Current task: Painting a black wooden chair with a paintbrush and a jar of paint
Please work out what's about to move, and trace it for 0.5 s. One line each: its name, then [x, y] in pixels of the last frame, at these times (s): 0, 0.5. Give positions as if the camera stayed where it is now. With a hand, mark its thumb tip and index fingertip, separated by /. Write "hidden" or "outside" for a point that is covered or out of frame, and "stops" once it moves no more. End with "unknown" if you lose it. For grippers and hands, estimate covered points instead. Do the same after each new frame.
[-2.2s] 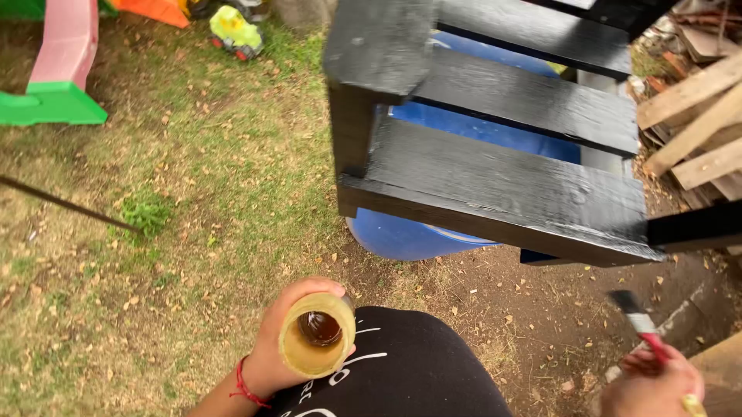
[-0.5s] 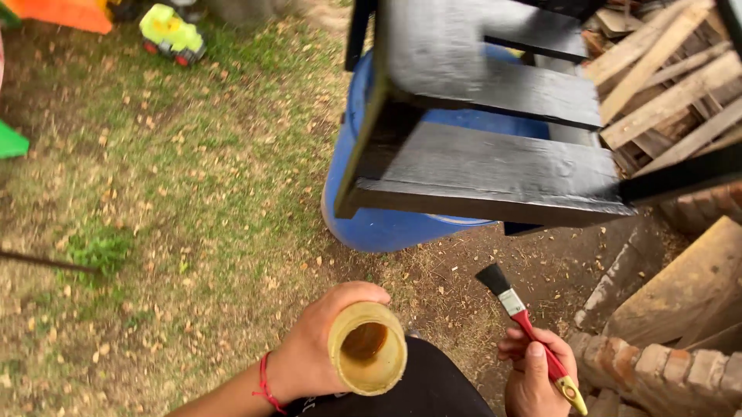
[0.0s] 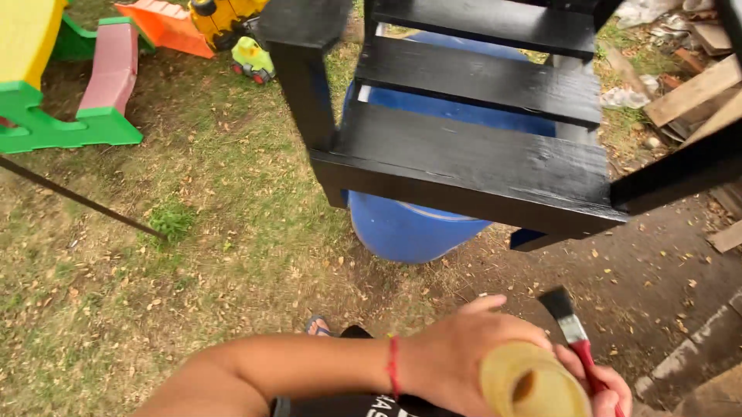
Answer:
yellowish glass paint jar: [531, 383] outside
red-handled paintbrush: [580, 347] outside
left hand: outside/[547, 353] outside
right hand: [605, 385]/[590, 371] outside

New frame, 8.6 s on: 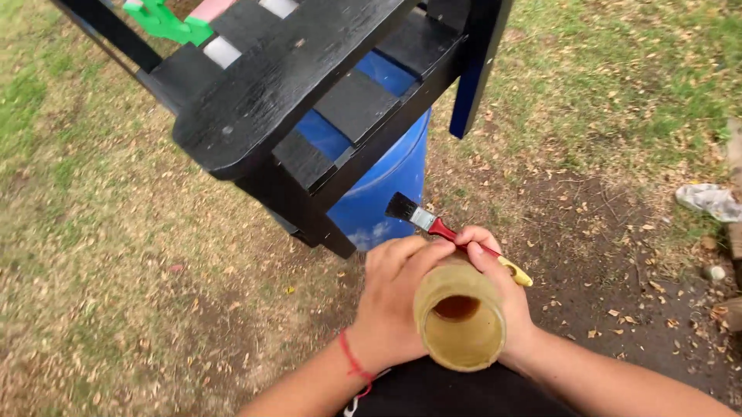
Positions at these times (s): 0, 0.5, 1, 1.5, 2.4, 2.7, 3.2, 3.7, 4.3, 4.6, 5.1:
yellowish glass paint jar: [459, 313] [366, 328] [312, 337] [296, 344] [298, 334] [296, 330] [297, 331] [306, 329] [292, 317] [273, 313] [267, 303]
red-handled paintbrush: [452, 235] [567, 232] [494, 365] [346, 369] [334, 357] [335, 359] [342, 347] [339, 347] [355, 302] [357, 305] [356, 332]
left hand: [458, 304]/[446, 248] [366, 315]/[338, 274] [293, 313]/[273, 298] [271, 324]/[258, 307] [281, 317]/[262, 300] [275, 313]/[260, 299] [276, 316]/[261, 299] [288, 313]/[272, 294] [293, 310]/[263, 288] [278, 316]/[249, 286] [294, 325]/[264, 283]
right hand: [473, 249]/[465, 246] [594, 243]/[545, 282] [549, 334]/[524, 319] outside/[333, 366] [337, 374]/[328, 356] [334, 383]/[334, 385] [328, 382]/[321, 346] [328, 376]/[317, 351] [358, 293]/[348, 295] [377, 282]/[363, 292] [380, 338]/[369, 327]

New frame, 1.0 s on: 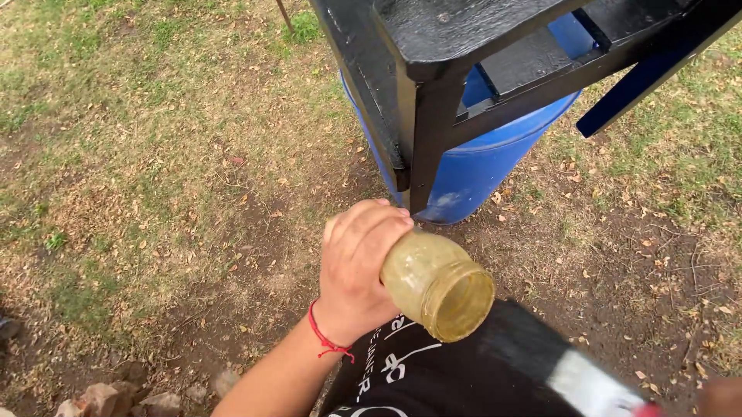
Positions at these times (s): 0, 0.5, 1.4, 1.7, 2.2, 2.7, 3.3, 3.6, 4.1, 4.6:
yellowish glass paint jar: [435, 283] [415, 282] [412, 273] [411, 268] [411, 269] [419, 271] [401, 252] [379, 241] [372, 228] [359, 220]
red-handled paintbrush: [603, 392] [496, 336] [479, 318] [482, 320] [501, 312] [495, 311] [498, 268] [480, 269] [476, 297] [516, 212]
left hand: [419, 250]/[408, 227] [393, 252]/[387, 230] [397, 249]/[386, 224] [393, 242]/[385, 223] [391, 246]/[385, 222] [402, 247]/[395, 222] [402, 246]/[383, 212] [381, 245]/[365, 204] [392, 260]/[376, 207] [389, 244]/[365, 194]
right hand: [704, 394]/[668, 363] [493, 404]/[475, 326] [480, 336]/[471, 313] [476, 344]/[473, 346] [471, 340]/[471, 300] [471, 334]/[464, 303] [511, 260]/[487, 257] [520, 256]/[492, 259] [509, 315]/[493, 298] [549, 240]/[537, 212]

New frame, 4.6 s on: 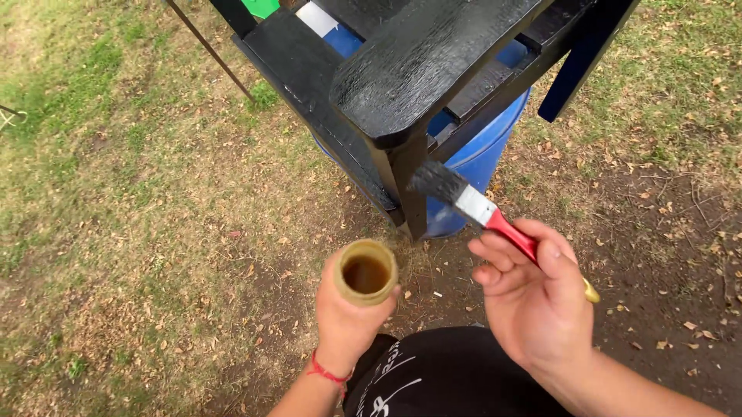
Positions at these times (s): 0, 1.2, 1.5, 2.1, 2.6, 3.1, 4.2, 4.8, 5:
yellowish glass paint jar: [366, 273] [259, 286] [256, 282] [258, 280] [254, 277] [249, 278] [247, 282] [247, 283] [255, 283]
red-handled paintbrush: [504, 229] [452, 211] [467, 211] [461, 247] [477, 224] [449, 242] [465, 254] [479, 242] [463, 211]
left hand: [401, 288]/[364, 249] [293, 306]/[268, 263] [292, 301]/[269, 261] [294, 300]/[271, 261] [289, 300]/[271, 261] [285, 301]/[264, 260] [283, 304]/[266, 269] [284, 306]/[266, 266] [290, 305]/[272, 267]
right hand: [542, 247]/[522, 224] [469, 221]/[458, 203] [488, 227]/[478, 210] [475, 251]/[462, 240] [501, 248]/[493, 226] [457, 242]/[446, 234] [480, 258]/[470, 248] [498, 247]/[481, 237] [486, 218]/[469, 205]

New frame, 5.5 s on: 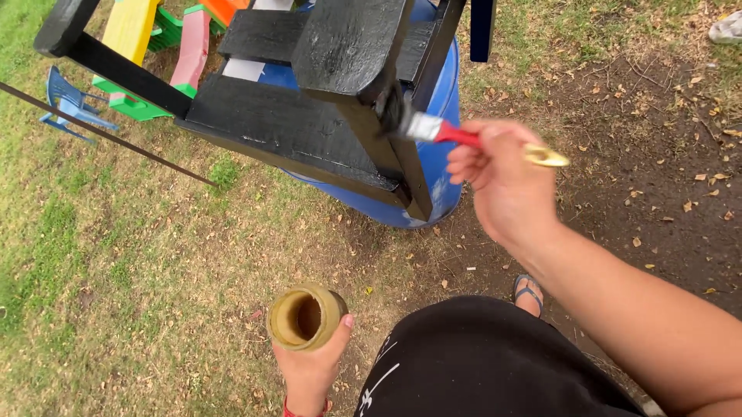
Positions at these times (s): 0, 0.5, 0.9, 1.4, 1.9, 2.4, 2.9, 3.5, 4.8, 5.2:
yellowish glass paint jar: [305, 316] [314, 323] [307, 319] [305, 326] [306, 321] [314, 319] [312, 319] [318, 311] [328, 320] [341, 320]
red-handled paintbrush: [466, 138] [460, 188] [456, 195] [458, 189] [454, 208] [464, 189] [457, 200] [477, 200] [457, 210] [457, 214]
left hand: [350, 320]/[307, 294] [357, 324]/[327, 302] [352, 324]/[316, 296] [347, 329]/[311, 297] [346, 328]/[312, 292] [354, 325]/[321, 291] [353, 326]/[319, 289] [356, 319]/[323, 284] [367, 328]/[335, 290] [379, 331]/[344, 293]
right hand: [484, 128]/[466, 131] [463, 180]/[450, 181] [462, 191]/[450, 188] [461, 187]/[450, 182] [455, 206]/[445, 204] [473, 186]/[460, 184] [464, 194]/[460, 195] [488, 203]/[485, 197] [455, 207]/[452, 205] [452, 212]/[450, 208]

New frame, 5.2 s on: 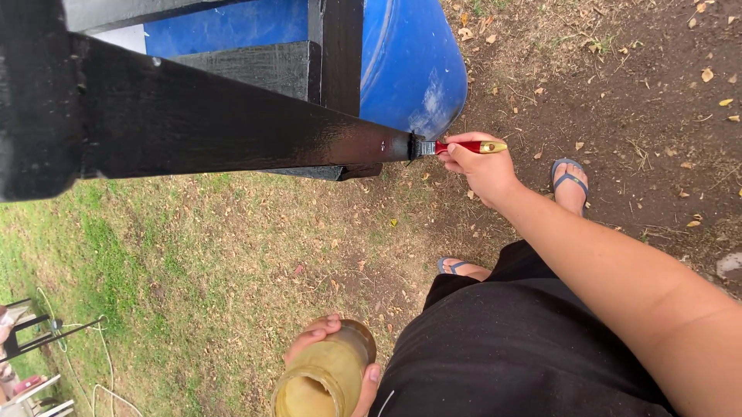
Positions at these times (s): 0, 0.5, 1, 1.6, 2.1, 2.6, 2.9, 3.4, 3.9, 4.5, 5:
yellowish glass paint jar: [323, 373] [320, 365] [322, 357] [334, 342] [350, 345] [361, 363] [369, 371] [369, 379] [354, 393] [358, 399] [355, 404]
red-handled paintbrush: [454, 147] [455, 149] [457, 146] [478, 139] [486, 140] [481, 127] [457, 145] [447, 134] [428, 127] [480, 156] [485, 171]
left hand: [375, 368]/[320, 334] [368, 363]/[320, 326] [370, 358]/[321, 325] [380, 345]/[328, 316] [398, 344]/[344, 312] [409, 359]/[353, 333] [416, 367]/[359, 341] [419, 376]/[359, 346] [405, 390]/[351, 356] [406, 398]/[351, 367] [406, 395]/[348, 365]
right hand: [448, 146]/[444, 142] [454, 149]/[450, 142] [453, 146]/[452, 142] [481, 136]/[477, 135] [489, 137]/[484, 135] [484, 126]/[479, 122] [453, 147]/[450, 142] [448, 134]/[442, 123] [435, 128]/[425, 114] [474, 158]/[470, 152] [480, 191]/[482, 177]

